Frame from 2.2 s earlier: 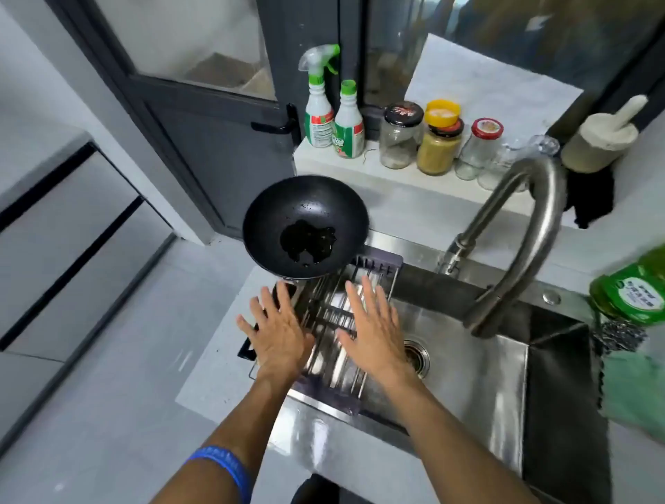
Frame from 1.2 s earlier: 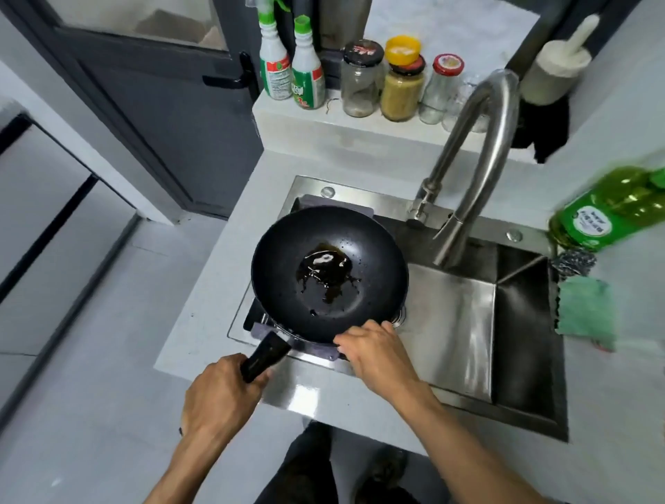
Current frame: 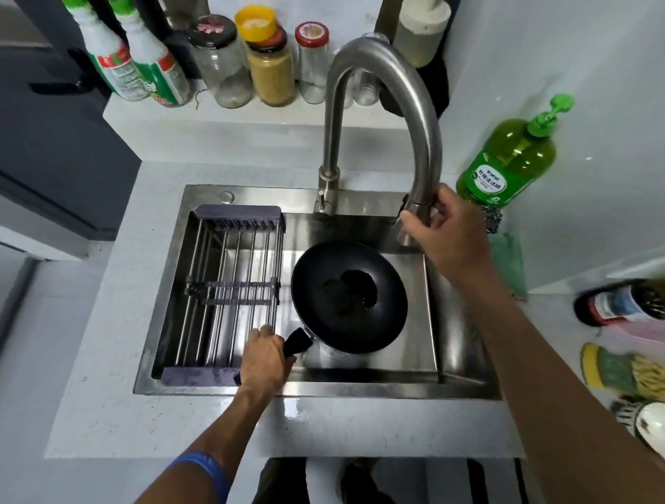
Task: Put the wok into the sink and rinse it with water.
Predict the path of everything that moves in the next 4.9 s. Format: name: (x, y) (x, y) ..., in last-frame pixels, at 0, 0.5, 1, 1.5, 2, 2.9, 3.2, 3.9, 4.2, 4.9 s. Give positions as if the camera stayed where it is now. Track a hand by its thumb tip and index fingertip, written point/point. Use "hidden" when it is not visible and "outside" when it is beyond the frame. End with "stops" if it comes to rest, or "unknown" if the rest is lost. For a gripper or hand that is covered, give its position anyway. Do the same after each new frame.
steel gooseneck faucet: (390, 68) (406, 66) (410, 62) (404, 65) (405, 64) (409, 63) (407, 60) (407, 59) (406, 59) (392, 62)
steel faucet spray head: (412, 223) (417, 215) (417, 220) (413, 224) (423, 236) (391, 254) (371, 237) (378, 256) (395, 270) (357, 246)
steel faucet lever: (323, 197) (316, 191) (318, 195) (307, 210) stops
left hand: (296, 352)/(280, 348) (324, 204)/(312, 197) (321, 197)/(318, 203) (265, 349)/(256, 338) (266, 373)/(263, 374) (271, 378)/(269, 371) stops
right hand: (403, 215)/(414, 210) (407, 214)/(411, 202) (407, 211)/(408, 200) (402, 213)/(414, 230) (404, 232)/(419, 250) (372, 246)/(379, 261) (356, 231)/(356, 239) (359, 251)/(371, 268) (373, 267)/(390, 279) (343, 242)/(345, 244)

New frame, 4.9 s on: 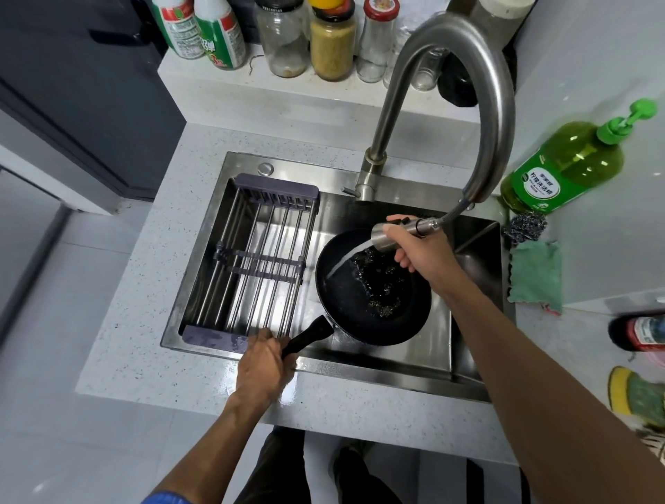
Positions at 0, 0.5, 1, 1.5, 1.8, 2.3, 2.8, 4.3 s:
steel gooseneck faucet: (468, 44) (469, 40) (465, 42) (467, 41) (470, 42) (472, 40) (475, 44) (479, 58)
steel faucet spray head: (398, 234) (423, 221) (448, 234) (448, 261) (427, 272) (413, 237) (420, 231) (424, 266)
right hand: (386, 227)/(387, 230) (407, 220)/(409, 210) (434, 238)/(444, 249) (432, 258)/(450, 274) (406, 264)/(422, 279) (398, 230)/(400, 240) (404, 230)/(404, 233) (407, 257)/(423, 277)

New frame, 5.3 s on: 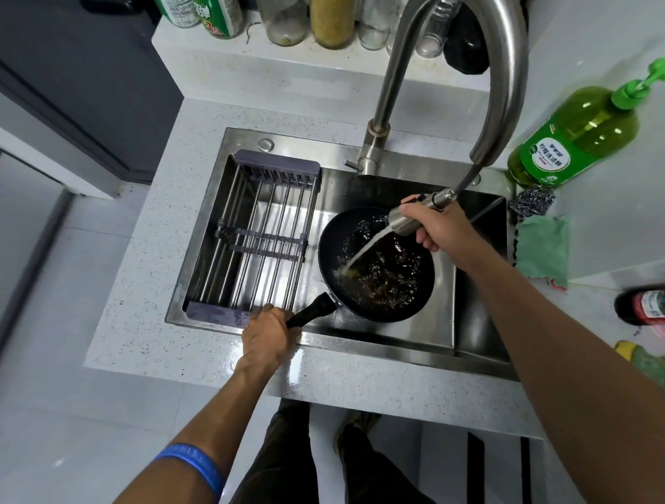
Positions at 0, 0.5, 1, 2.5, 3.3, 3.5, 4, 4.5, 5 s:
steel gooseneck faucet: (494, 16) (495, 8) (506, 16) outside (511, 13) (508, 10) (504, 0) outside (510, 54)
steel faucet spray head: (416, 213) (416, 193) (452, 198) (416, 200) (433, 239) (404, 220) (446, 198) (431, 231) (448, 221)
left hand: (299, 325)/(294, 315) (299, 324)/(293, 314) (301, 324)/(293, 316) (300, 325)/(296, 315) (303, 328)/(296, 319) (302, 327)/(296, 318) (304, 326)/(296, 317) (303, 325)/(295, 318) (332, 312)/(322, 287)
right hand: (400, 206)/(401, 218) (403, 190)/(405, 185) (435, 205)/(442, 213) (404, 198)/(405, 202) (411, 236)/(416, 246) (388, 219)/(389, 226) (428, 205)/(429, 204) (414, 230)/(426, 241) (427, 224)/(442, 241)

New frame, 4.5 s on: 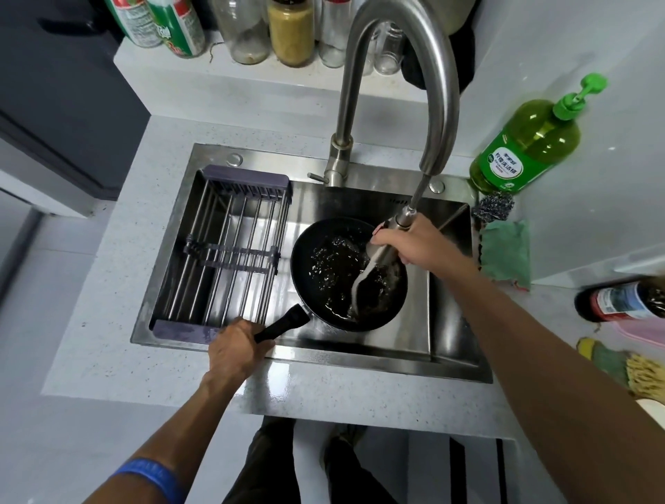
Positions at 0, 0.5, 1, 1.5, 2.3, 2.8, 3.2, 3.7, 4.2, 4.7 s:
black wok: (348, 274) (347, 272) (356, 275) (393, 279) (374, 275) (373, 280) (380, 274) (403, 280) (390, 277) (401, 273)
steel gooseneck faucet: (419, 23) (426, 75) (445, 60) stops
steel faucet spray head: (390, 239) (406, 228) (417, 196) stops
left hand: (274, 337)/(266, 331) (305, 323)/(294, 299) (325, 320)/(304, 316) (328, 338)/(327, 343) (322, 342)/(307, 330) (302, 340)/(295, 326) (320, 342)/(316, 329) (348, 348)/(344, 345) (329, 346)/(315, 325) (333, 337)/(322, 311)
right hand: (376, 238)/(389, 249) (389, 232)/(405, 248) (411, 288)/(424, 275) (456, 250)/(455, 247) (409, 313)/(429, 278) (350, 309)/(354, 273) (375, 295)/(389, 314) (427, 296)/(433, 314) (410, 358)/(395, 349) (419, 347)/(393, 330)

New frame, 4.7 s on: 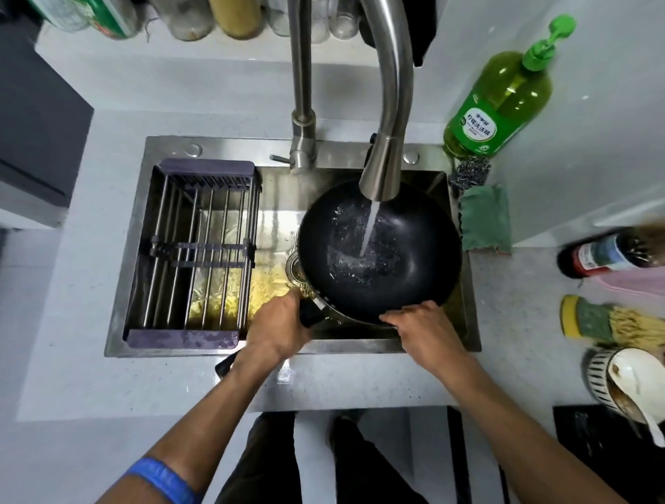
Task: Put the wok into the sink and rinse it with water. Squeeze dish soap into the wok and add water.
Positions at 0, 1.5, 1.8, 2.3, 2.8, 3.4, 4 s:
black wok: (379, 253) (366, 266) (365, 268) (382, 286) (373, 269) (444, 216) (475, 109)
left hand: (315, 326)/(301, 301) (284, 169)/(274, 157) (305, 355)/(295, 342) (320, 356)/(306, 355) (314, 352)/(311, 339) (357, 301)/(340, 284) (379, 192)/(366, 178)
right hand: (404, 325)/(377, 311) (383, 343)/(367, 330) (366, 304)/(337, 293) (397, 219)/(410, 154) (372, 218)/(362, 170) (542, 232)/(534, 202) (570, 16)/(551, 37)

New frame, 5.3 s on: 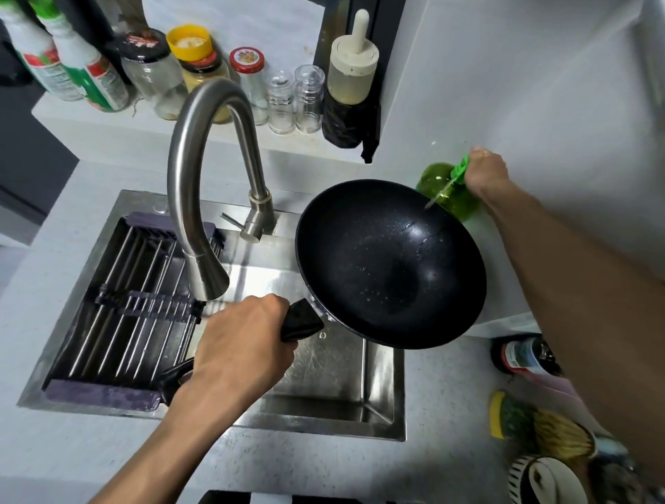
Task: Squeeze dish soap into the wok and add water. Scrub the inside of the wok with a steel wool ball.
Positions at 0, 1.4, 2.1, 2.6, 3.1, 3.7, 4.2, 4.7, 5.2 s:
black wok: (391, 264) (294, 322) stops
steel gooseneck faucet: (204, 104) (319, 103) (366, 197) stops
steel faucet spray head: (206, 274) (353, 241) stops
steel faucet lever: (233, 221) (233, 221) (237, 227) (238, 233) (240, 232) (242, 233) (246, 231) (245, 218) (245, 218)
steel wool ball: hidden hidden (416, 250) (345, 350) (320, 337) (313, 329) (307, 347) (286, 321) (308, 313)
left hand: (295, 329)/(282, 319) (227, 374)/(222, 363) (244, 214)/(240, 219) (233, 231)/(235, 232) (228, 230)/(235, 233) (224, 228)/(231, 238) (226, 224)/(231, 223) (238, 376)/(229, 356) (233, 366)/(229, 355)
right hand: (481, 158)/(470, 165) (377, 234)/(369, 229) (412, 256)/(419, 249) (341, 355)/(343, 346) (315, 343)/(317, 331) (311, 334)/(316, 320) (303, 352)/(306, 340) (264, 347)/(276, 324) (286, 332)/(300, 314)

